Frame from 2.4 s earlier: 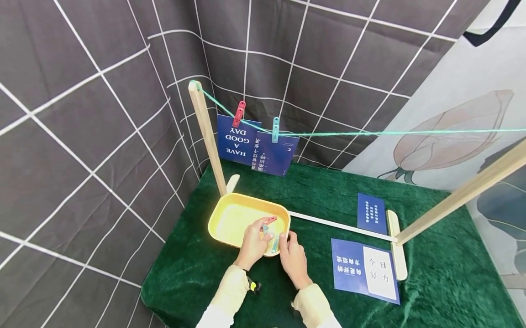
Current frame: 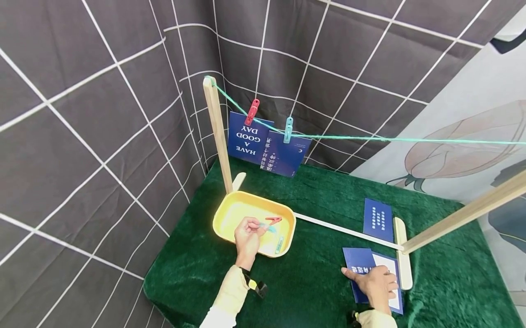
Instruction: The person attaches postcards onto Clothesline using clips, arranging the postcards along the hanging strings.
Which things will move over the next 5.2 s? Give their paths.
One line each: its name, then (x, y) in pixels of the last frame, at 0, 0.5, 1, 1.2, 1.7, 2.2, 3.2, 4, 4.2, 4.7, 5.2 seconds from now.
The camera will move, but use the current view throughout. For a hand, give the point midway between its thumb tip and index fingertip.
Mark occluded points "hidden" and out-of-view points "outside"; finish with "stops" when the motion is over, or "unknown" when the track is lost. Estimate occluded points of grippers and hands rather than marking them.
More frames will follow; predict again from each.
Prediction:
blue postcard with two lines of Chinese text: (362, 274) (363, 276) (350, 257) (344, 247) (336, 227) (329, 206) (331, 188) (332, 183) (333, 179) (338, 164) (337, 166)
light blue clip: (269, 228) (271, 223) (276, 216) (280, 211) (293, 194) (307, 153) (332, 130) (333, 132) (333, 137) (334, 142) (334, 144)
left hand: (266, 225) (266, 220) (271, 213) (275, 208) (290, 193) (308, 149) (336, 119) (336, 121) (338, 126) (342, 133) (342, 136)
right hand: (368, 274) (370, 275) (353, 254) (348, 243) (340, 220) (334, 200) (334, 183) (334, 180) (335, 175) (341, 160) (340, 161)

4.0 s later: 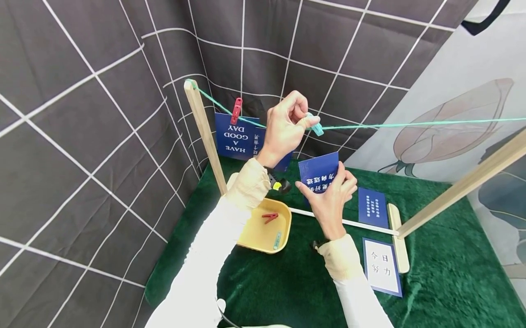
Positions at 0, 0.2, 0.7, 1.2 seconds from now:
blue postcard with two lines of Chinese text: (320, 175) (320, 171) (323, 156) (323, 157)
light blue clip: (315, 125) (316, 130) (317, 134) (318, 136)
left hand: (317, 113) (319, 118) (324, 125) (325, 128)
right hand: (323, 172) (323, 167) (327, 151) (327, 153)

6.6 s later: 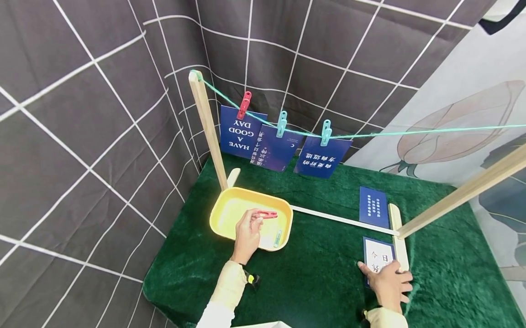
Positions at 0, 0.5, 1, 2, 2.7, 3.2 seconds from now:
white postcard with blue border: (381, 263) (380, 265) (358, 246) (358, 201) (366, 192) (380, 175)
red clip: (266, 214) (268, 213) (272, 210) (340, 152) (372, 132) (376, 149)
left hand: (264, 214) (266, 213) (271, 210) (335, 149) (371, 128) (381, 144)
right hand: (382, 268) (385, 267) (365, 252) (364, 205) (370, 196) (383, 177)

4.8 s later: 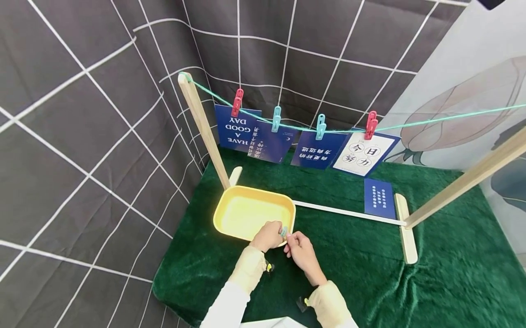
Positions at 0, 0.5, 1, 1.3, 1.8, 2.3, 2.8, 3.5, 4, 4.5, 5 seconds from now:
blue postcard with three lines of small text: (380, 199) (380, 199) (380, 199) (380, 199) (380, 199) (380, 199) (380, 199) (380, 199) (380, 199) (377, 198) (354, 195)
light blue clip: (284, 232) (283, 227) (281, 226) (279, 225) (280, 227) (276, 224) (276, 211) (274, 209) (275, 214) stops
left hand: (285, 237) (285, 236) (288, 228) (287, 228) (283, 222) (281, 214) (276, 209) (270, 207) (272, 212) stops
right hand: (290, 239) (291, 241) (291, 242) (292, 243) (291, 242) (292, 241) (292, 241) (302, 234) (379, 197) (382, 198) (361, 200)

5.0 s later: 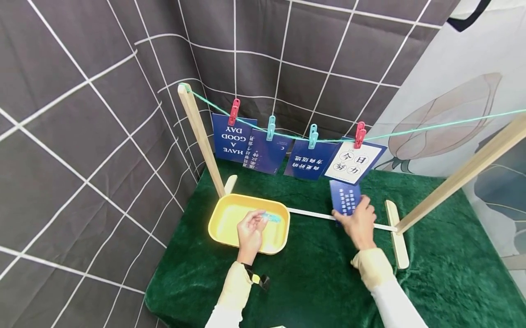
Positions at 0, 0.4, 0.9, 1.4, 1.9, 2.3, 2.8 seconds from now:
blue postcard with three lines of small text: (346, 200) (328, 213) (363, 211) (384, 197) (407, 190) (419, 180) (426, 172)
light blue clip: (272, 218) (277, 212) (326, 165) (402, 119) (415, 121) (422, 136) (423, 145)
left hand: (269, 216) (275, 210) (326, 160) (411, 106) (426, 111) (433, 124) (438, 132)
right hand: (353, 205) (335, 221) (367, 222) (387, 206) (405, 198) (415, 188) (417, 179)

